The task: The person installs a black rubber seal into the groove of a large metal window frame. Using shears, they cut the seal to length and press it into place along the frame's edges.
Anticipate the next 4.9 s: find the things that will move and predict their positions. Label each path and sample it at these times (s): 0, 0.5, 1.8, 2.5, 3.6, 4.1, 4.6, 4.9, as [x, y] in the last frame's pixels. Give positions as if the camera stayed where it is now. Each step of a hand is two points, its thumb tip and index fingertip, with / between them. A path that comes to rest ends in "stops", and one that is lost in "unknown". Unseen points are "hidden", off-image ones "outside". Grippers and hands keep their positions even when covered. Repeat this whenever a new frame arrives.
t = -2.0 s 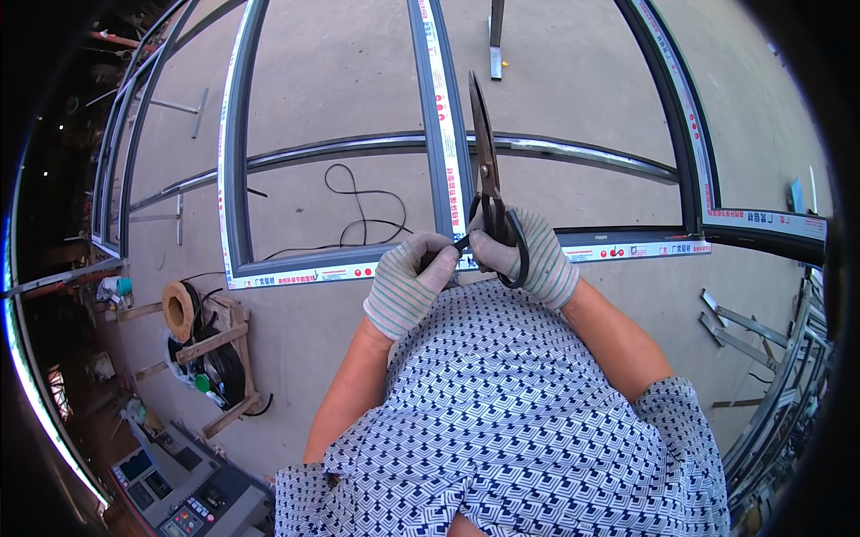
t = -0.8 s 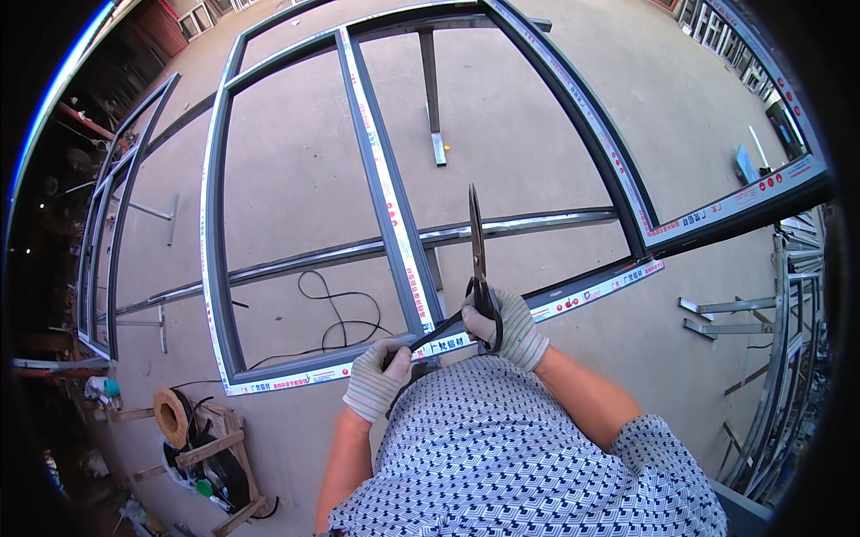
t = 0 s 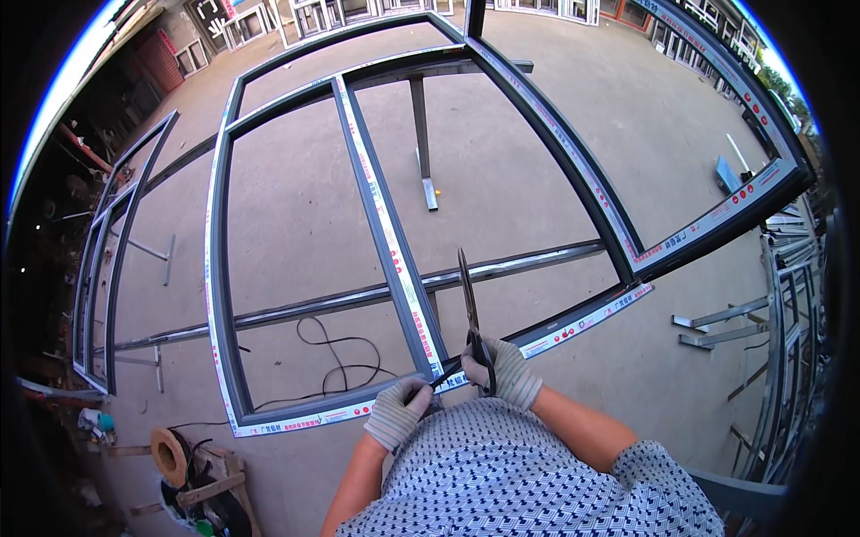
black-handled metal shears: [473, 326] [465, 325] [537, 250] [539, 257] [502, 300] [454, 321] [456, 338] [414, 347]
long black rubber seal strip: [445, 375] [441, 376] [415, 367] [321, 401] [383, 290] [382, 304] [380, 298] [378, 320]
left hand: [427, 391]/[426, 389] [431, 393]/[429, 388] [328, 441]/[322, 441] [171, 460]/[179, 465] [389, 357]/[405, 370] [406, 344]/[418, 344] [398, 349]/[411, 345] [406, 350]/[417, 344]
right hand: [466, 363]/[466, 362] [454, 360]/[456, 360] [516, 272]/[517, 281] [520, 269]/[522, 274] [479, 321]/[480, 326] [436, 352]/[438, 353] [442, 360]/[447, 358] [426, 381]/[445, 374]

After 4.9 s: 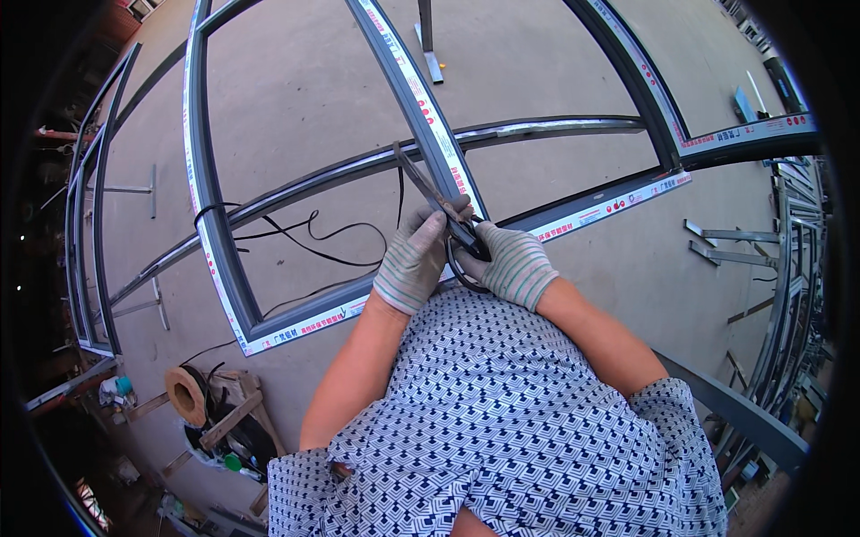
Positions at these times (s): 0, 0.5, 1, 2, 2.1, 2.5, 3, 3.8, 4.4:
black-handled metal shears: [447, 212] [430, 210] [415, 219] [322, 317] [323, 317] [321, 319] [318, 317] stops
long black rubber seal strip: [400, 181] [379, 147] [395, 153] [385, 152] [386, 155] [389, 162] [385, 158] stops
left hand: [441, 214]/[453, 207] [438, 217]/[443, 217] [431, 215]/[436, 217] [312, 305]/[298, 292] [310, 306]/[297, 292] [306, 307]/[300, 292] [303, 307]/[298, 293] stops
right hand: [462, 255]/[481, 246] [465, 219]/[470, 219] [441, 170]/[444, 177] [464, 219]/[472, 216] [467, 221]/[474, 217] [467, 225]/[477, 221] [465, 230]/[475, 226] [465, 240]/[472, 237] [465, 246]/[475, 241]

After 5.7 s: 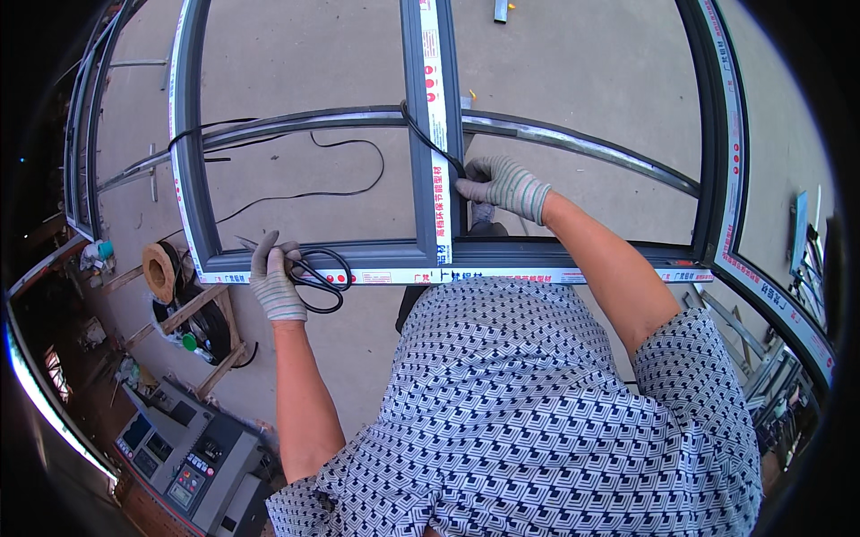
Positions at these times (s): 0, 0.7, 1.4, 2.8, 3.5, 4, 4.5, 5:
black-handled metal shears: [289, 263] [288, 264] [286, 265] [288, 270] [304, 268] [309, 261] [306, 256] [289, 266]
long black rubber seal strip: [404, 110] [400, 107] [393, 109] [394, 69] [378, 40] [354, 18] outside [361, 8]
left hand: [275, 250]/[275, 233] [275, 252]/[274, 235] [276, 253]/[275, 238] [276, 256]/[274, 241] [293, 255]/[295, 238] [300, 245]/[306, 228] [298, 246]/[303, 228] [277, 255]/[278, 239]
right hand: [459, 188]/[467, 189] [453, 168]/[465, 172] [405, 89]/[417, 77] [450, 33]/[441, 53] outside outside outside outside

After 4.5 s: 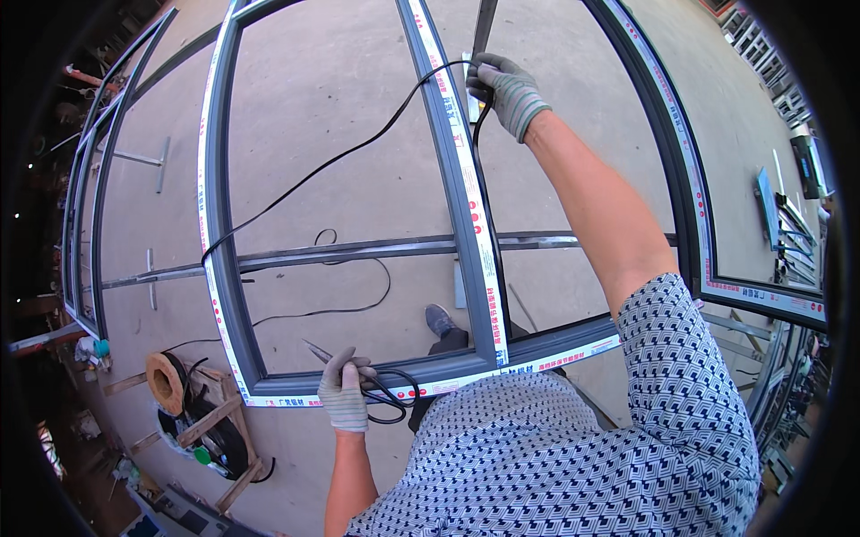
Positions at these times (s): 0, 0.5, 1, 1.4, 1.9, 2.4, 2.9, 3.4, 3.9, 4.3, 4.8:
black-handled metal shears: [357, 373] [342, 383] [344, 380] stops
long black rubber seal strip: [380, 134] [372, 151] [367, 136] [371, 142] [376, 145] [359, 136] [357, 139] [349, 133] [328, 142] [326, 144] [333, 137]
left hand: [349, 365]/[351, 350] [330, 374]/[328, 361] [332, 374]/[328, 361] [335, 372]/[330, 358] stops
right hand: [478, 68]/[478, 56] [444, 70]/[443, 63] [440, 75]/[442, 74] [453, 97]/[453, 94] [454, 104]/[455, 103] [452, 103]/[458, 104] [449, 105]/[454, 111] [452, 111]/[453, 122] [453, 116]/[458, 123] [454, 123]/[458, 128] [461, 138]/[459, 146]

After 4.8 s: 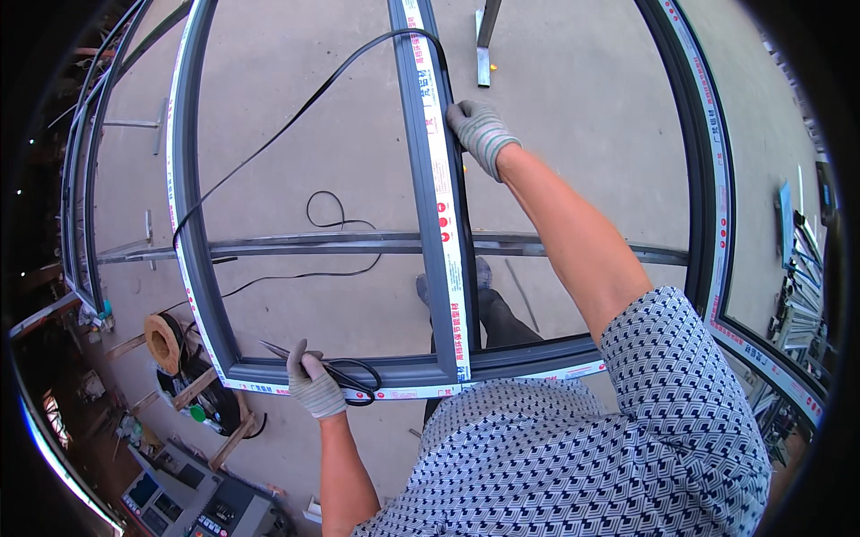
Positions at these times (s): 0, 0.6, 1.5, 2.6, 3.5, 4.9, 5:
long black rubber seal strip: [302, 110] [293, 122] [290, 124] [281, 133] [280, 137] stops
left hand: [305, 357]/[303, 342] [304, 355]/[302, 340] [305, 354]/[302, 339] [305, 350]/[303, 334] [305, 345]/[304, 329] stops
right hand: [450, 109]/[449, 117] [451, 130]/[453, 137] [455, 160]/[454, 167] [462, 192]/[464, 192] [462, 221]/[471, 209] [469, 239]/[474, 241] [471, 243]/[474, 243]

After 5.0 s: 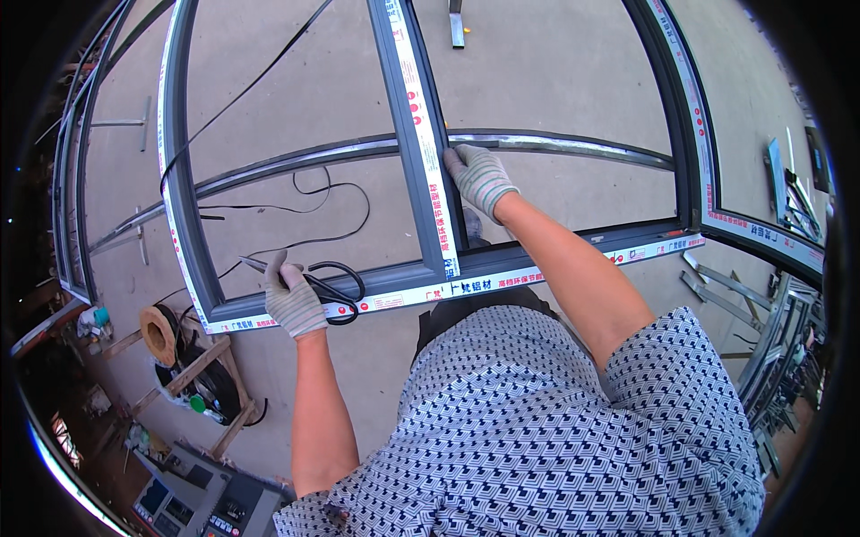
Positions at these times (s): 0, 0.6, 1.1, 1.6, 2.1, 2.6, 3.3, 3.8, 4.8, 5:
black-handled metal shears: [301, 278] [300, 280] [301, 283] [303, 291] [307, 292] [306, 291] [305, 294] [311, 291] [309, 296] [306, 301]
long black rubber seal strip: [262, 75] [264, 76] [290, 42] [290, 50] [291, 60] [286, 57] [286, 62] [275, 70] [275, 45] [304, 48]
left hand: [286, 266]/[284, 253] [284, 266]/[283, 254] [286, 272]/[285, 258] [289, 280]/[288, 266] [292, 282]/[291, 269] [292, 278]/[292, 266] [295, 283]/[294, 269] [298, 280]/[296, 269] [299, 289]/[297, 275] [297, 294]/[295, 279]
right hand: [449, 154]/[454, 159] [449, 182]/[454, 184] [459, 195]/[470, 197] [415, 24]/[427, 34] [407, 16]/[411, 29] [424, 71]/[427, 83] [414, 6]/[425, 11] outside outside outside

